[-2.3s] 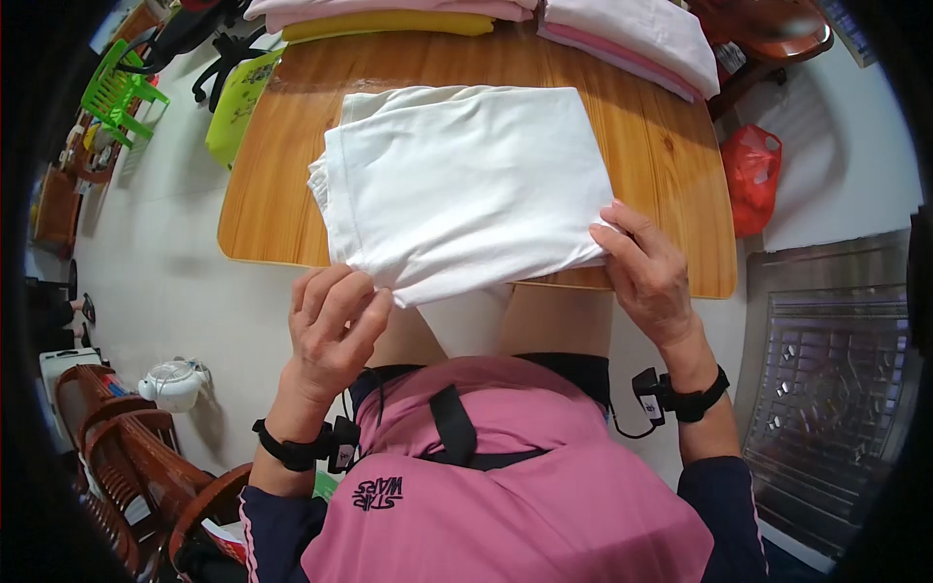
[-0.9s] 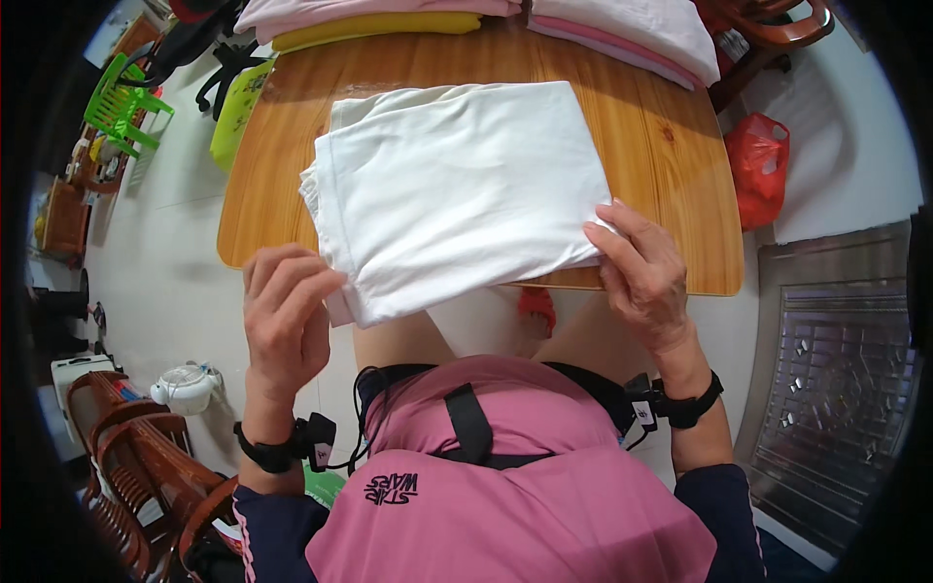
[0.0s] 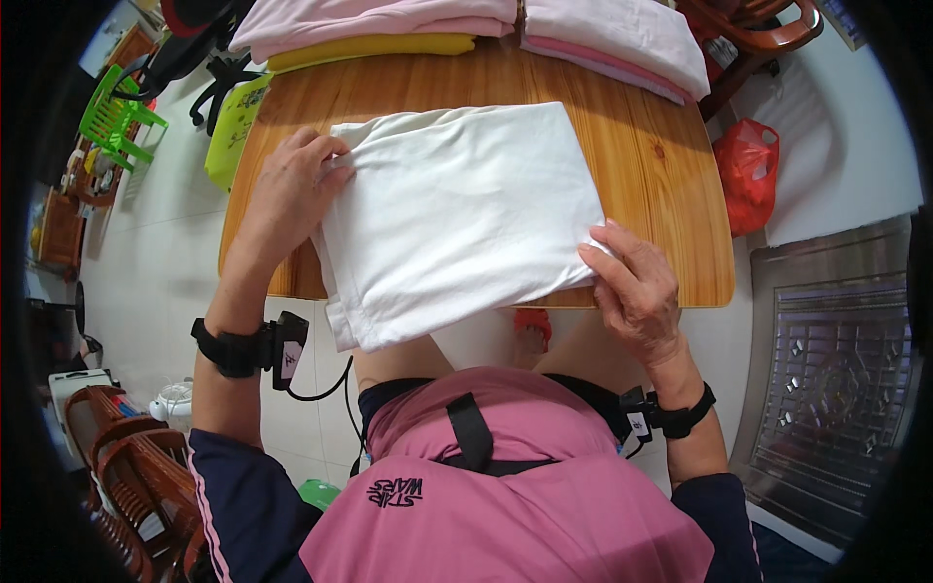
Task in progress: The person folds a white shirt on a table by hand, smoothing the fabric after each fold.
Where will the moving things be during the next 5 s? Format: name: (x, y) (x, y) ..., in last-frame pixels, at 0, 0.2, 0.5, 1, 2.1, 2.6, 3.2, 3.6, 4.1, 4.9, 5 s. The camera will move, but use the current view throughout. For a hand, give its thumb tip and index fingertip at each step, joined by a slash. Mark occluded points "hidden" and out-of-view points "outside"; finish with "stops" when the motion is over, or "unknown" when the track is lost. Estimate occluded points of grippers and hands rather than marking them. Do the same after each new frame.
white folded shirt: (458, 216) (460, 215) (456, 212) (454, 204) (447, 202) (454, 202) (469, 196) (466, 190) (461, 190) stops
left hand: (340, 169)/(337, 151) (339, 163)/(334, 154) (333, 158)/(329, 149) (399, 334)/(415, 291) (394, 329)/(401, 301) (365, 304)/(388, 272) (433, 321)/(473, 270) (479, 347)/(500, 295) (484, 355)/(501, 315) (446, 342)/(460, 312) (480, 358)/(498, 324)
right hand: (599, 275)/(583, 250) (600, 276)/(584, 248) (599, 275)/(581, 250) (597, 276)/(585, 247) (534, 321)/(537, 253) (559, 303)/(579, 228) (508, 335)/(505, 247) (572, 265)/(598, 195) (494, 332)/(493, 255) (495, 346)/(501, 257) (496, 331)/(502, 243)

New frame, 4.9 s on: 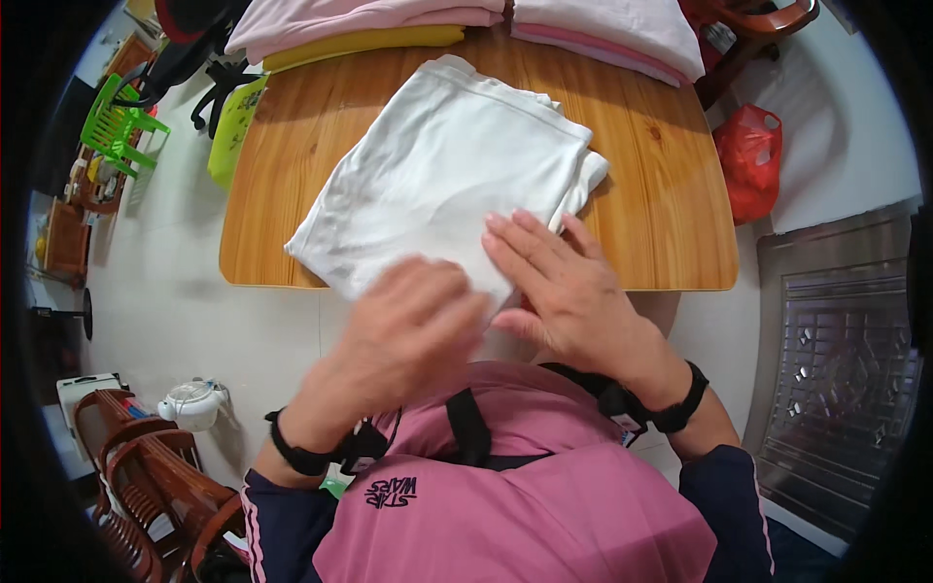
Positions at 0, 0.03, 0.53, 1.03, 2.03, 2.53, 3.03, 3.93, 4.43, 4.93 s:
white folded shirt: (449, 178) (450, 178) (449, 173) (457, 174) (477, 187) (479, 189) (489, 181) stops
left hand: (443, 330)/(456, 299) (478, 347)/(494, 310) (461, 315)/(474, 286) (440, 309)/(451, 289) (426, 312)/(434, 303) (426, 318)/(429, 316) (450, 327)/(485, 293) (341, 239)/(363, 221) (509, 319)/(550, 283) (391, 264)/(416, 247)
right hand: (493, 333)/(497, 243) (493, 317)/(498, 230) (566, 230)/(578, 171) (612, 188)/(592, 162) (630, 222)/(631, 206) (632, 250)/(630, 243) (482, 346)/(479, 242) (538, 402)/(556, 313) (588, 217)/(601, 153) (558, 317)/(590, 243)

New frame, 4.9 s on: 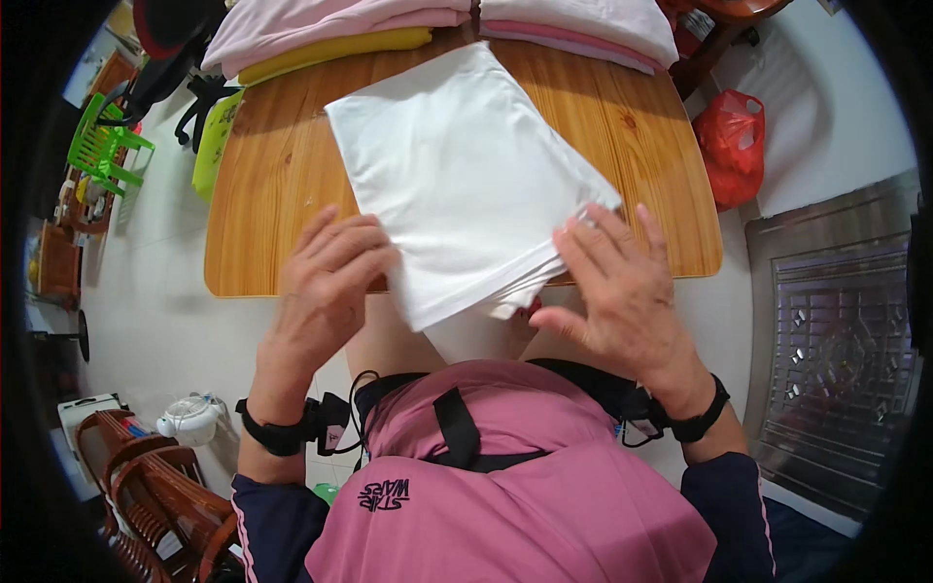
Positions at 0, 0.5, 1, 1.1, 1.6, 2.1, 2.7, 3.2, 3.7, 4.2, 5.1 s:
white folded shirt: (461, 175) (456, 173) (424, 168) (424, 167) (419, 167) (415, 165) (418, 167) (421, 173) (420, 175) (434, 170) (443, 167)
left hand: (368, 269)/(391, 250) (446, 293)/(482, 261) (411, 283)/(432, 238) (473, 309)/(491, 259) (482, 304)/(481, 267) (469, 282)/(472, 261) (456, 307)/(462, 283) (396, 324)/(405, 307) (427, 307)/(406, 305) (424, 289)/(417, 271) (421, 285)/(425, 267)
right hand: (537, 311)/(565, 236) (547, 275)/(562, 193) (509, 365)/(504, 273) (519, 328)/(516, 249) (527, 271)/(508, 228) (483, 336)/(483, 266) (514, 219)/(514, 180) (527, 204)/(544, 170) (486, 253)/(502, 203) (511, 249)/(523, 203) (468, 298)/(486, 246)

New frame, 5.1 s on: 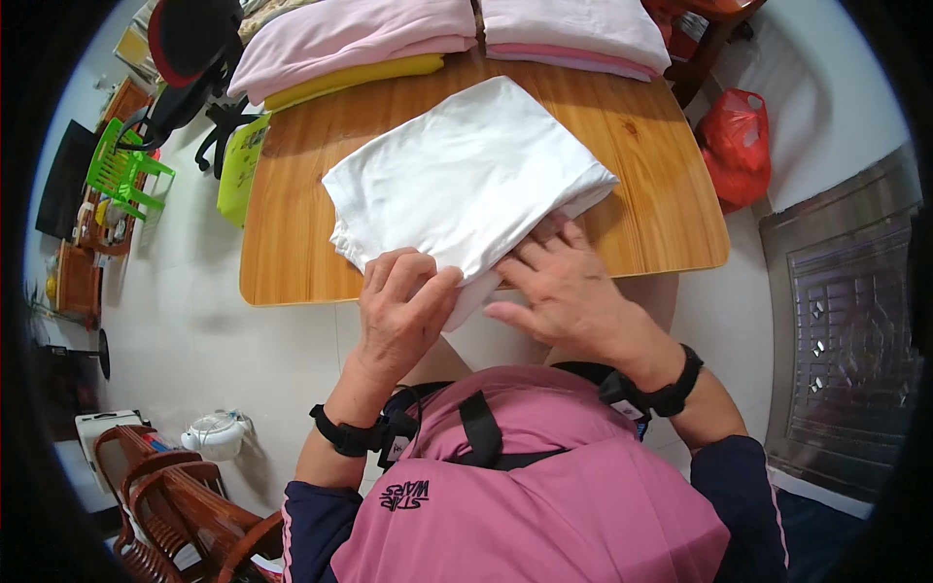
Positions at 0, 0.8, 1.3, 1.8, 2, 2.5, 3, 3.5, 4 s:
left hand: (447, 291)/(450, 273) (451, 301)/(466, 278) (444, 297)/(459, 281) (443, 301)/(455, 282) (441, 302)/(450, 284) (432, 270)/(429, 261) (428, 268)/(423, 260) stops
right hand: (490, 301)/(506, 253) (476, 310)/(469, 251) (582, 211)/(607, 153) (479, 295)/(485, 213) (562, 213)/(585, 152) (526, 312)/(526, 277) (502, 276)/(523, 234) (519, 264)/(547, 215) (544, 236)/(571, 196)

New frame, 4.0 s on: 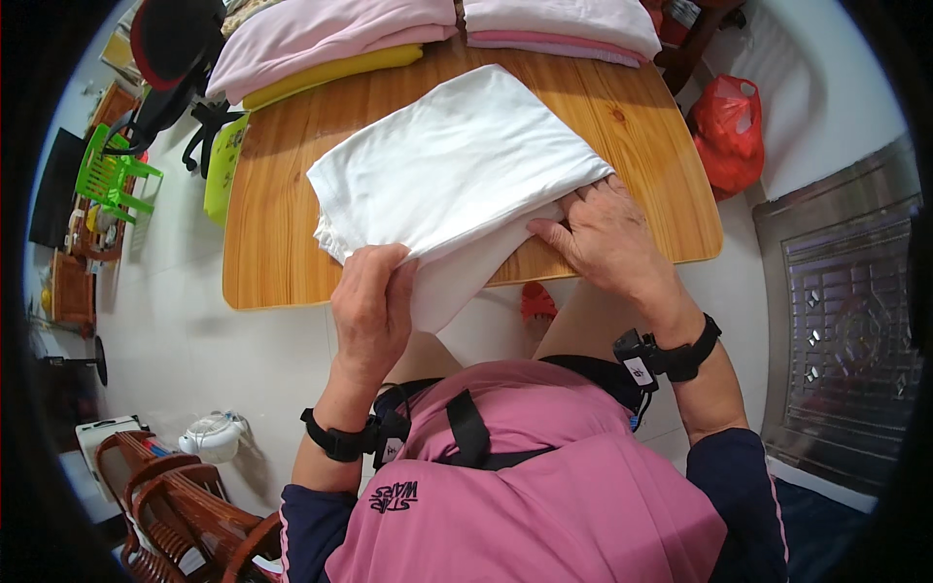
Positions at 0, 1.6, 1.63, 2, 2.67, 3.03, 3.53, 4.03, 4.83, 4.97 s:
white folded shirt: (455, 175) (452, 175) (452, 175) (455, 175) (458, 176) (458, 176) (459, 176) (454, 187) (437, 202) (433, 201)
left hand: (405, 266)/(401, 257) (410, 262)/(403, 252) (409, 262)/(402, 252) (415, 269)/(409, 260) (441, 299)/(428, 274) (438, 298)/(436, 280) (436, 302)/(447, 287) (395, 308)/(406, 295) (497, 296)/(522, 270) (483, 297)/(505, 277)
right hand: (530, 229)/(558, 186) (443, 313)/(437, 282) (444, 313)/(439, 281) (477, 257)/(483, 232) (541, 207)/(556, 202) (561, 217)/(562, 200) (502, 260)/(509, 182) (558, 253)/(575, 182) (531, 232)/(532, 171) (538, 218)/(546, 156)

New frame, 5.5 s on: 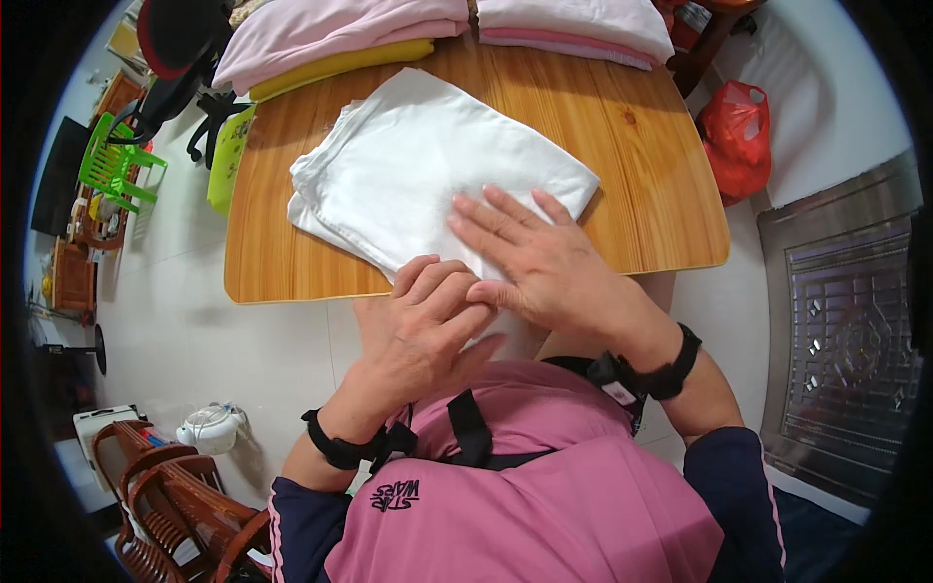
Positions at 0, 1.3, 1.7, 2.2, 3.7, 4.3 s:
white folded shirt: (442, 187) (413, 212) (431, 215) (452, 221) (478, 173) (479, 169)
left hand: (489, 339)/(486, 308) (469, 302)/(460, 233) (471, 327)/(472, 259) (378, 247)/(388, 206) (460, 306)/(464, 264) (447, 281)/(448, 265)
right hand: (479, 284)/(476, 214) (480, 313)/(480, 232) (495, 256)/(492, 186) (516, 291)/(545, 205) (560, 264)/(583, 196) (469, 350)/(462, 292)

